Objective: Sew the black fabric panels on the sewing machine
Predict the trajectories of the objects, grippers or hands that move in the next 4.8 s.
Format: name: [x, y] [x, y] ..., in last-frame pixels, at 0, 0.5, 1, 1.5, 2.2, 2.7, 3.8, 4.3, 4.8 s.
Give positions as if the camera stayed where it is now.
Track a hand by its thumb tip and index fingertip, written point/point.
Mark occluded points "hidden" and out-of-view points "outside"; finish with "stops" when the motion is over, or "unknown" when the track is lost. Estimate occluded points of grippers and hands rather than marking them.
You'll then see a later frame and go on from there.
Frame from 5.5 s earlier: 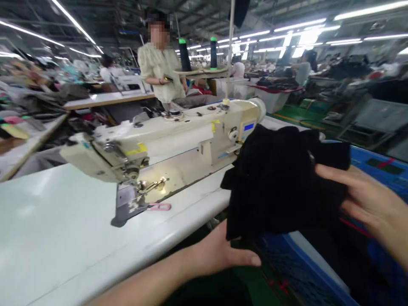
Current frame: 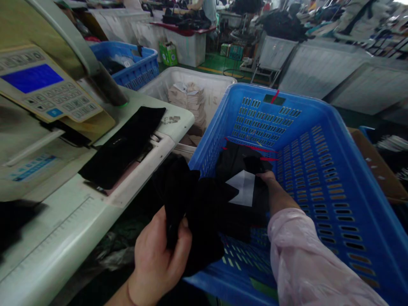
bunch of black fabric panels: [194, 212] [200, 217] hidden hidden hidden outside hidden hidden hidden
black fabric panel with label: [255, 165] [249, 131] hidden hidden hidden hidden hidden hidden hidden
left hand: [180, 225]/[179, 207] [181, 220]/[179, 193] unknown
right hand: [257, 168]/[260, 167] [253, 134]/[259, 131] unknown

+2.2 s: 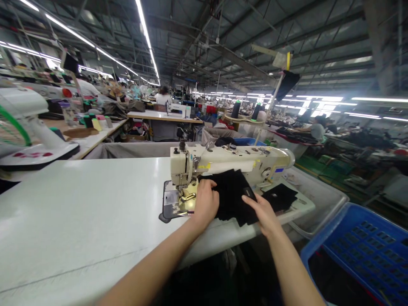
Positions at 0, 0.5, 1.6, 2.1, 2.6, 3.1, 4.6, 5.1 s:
black fabric panel with label: [241, 197] [249, 198] [178, 248] [169, 241] [166, 238] [166, 238] [171, 232] [171, 232]
pink thread snips: [195, 214] [195, 214] [195, 214] [188, 217] [207, 215] [205, 240] [191, 266] [190, 262]
left hand: [212, 194]/[217, 188] [224, 187]/[226, 182] [168, 216]/[165, 217] [169, 210]/[165, 213] [164, 208]/[163, 210] [163, 210]/[162, 210] [176, 198]/[173, 202] [177, 197]/[173, 201]
right hand: [245, 197]/[245, 196] [260, 196]/[262, 200] [203, 252]/[203, 257] [197, 224]/[190, 222] [200, 222]/[201, 223] [191, 241]/[195, 250] [200, 261]/[185, 259] [199, 261]/[185, 258]

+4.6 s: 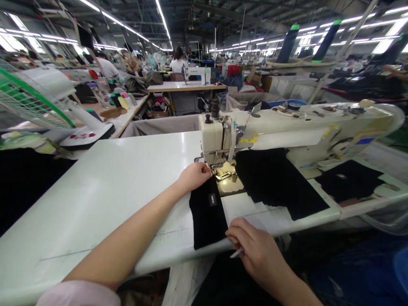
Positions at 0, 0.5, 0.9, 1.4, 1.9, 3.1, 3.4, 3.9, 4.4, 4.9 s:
black fabric panel with label: [208, 211] [208, 210] [208, 210] [208, 208] [211, 209] [207, 195] [205, 186] [203, 175] [201, 167] [199, 160]
pink thread snips: [237, 252] [235, 248] [235, 247] [232, 241] [233, 239] [229, 231] [227, 221] [223, 207] [220, 199] [222, 207]
left hand: [208, 175]/[205, 179] [209, 173]/[205, 178] [209, 173]/[205, 178] [209, 172]/[205, 176] [212, 194]/[217, 184] [214, 205]/[220, 194] [216, 215]/[221, 210] [212, 205]/[219, 198] [210, 192]/[215, 189] [208, 180]/[214, 178]
right hand: [245, 246]/[228, 242] [244, 245]/[228, 241] [242, 243]/[227, 240] [243, 243]/[227, 238] [241, 238]/[228, 237] [234, 226]/[223, 223] [230, 215]/[221, 212] [226, 202]/[219, 199] [223, 196]/[217, 190] [226, 202]/[218, 197]

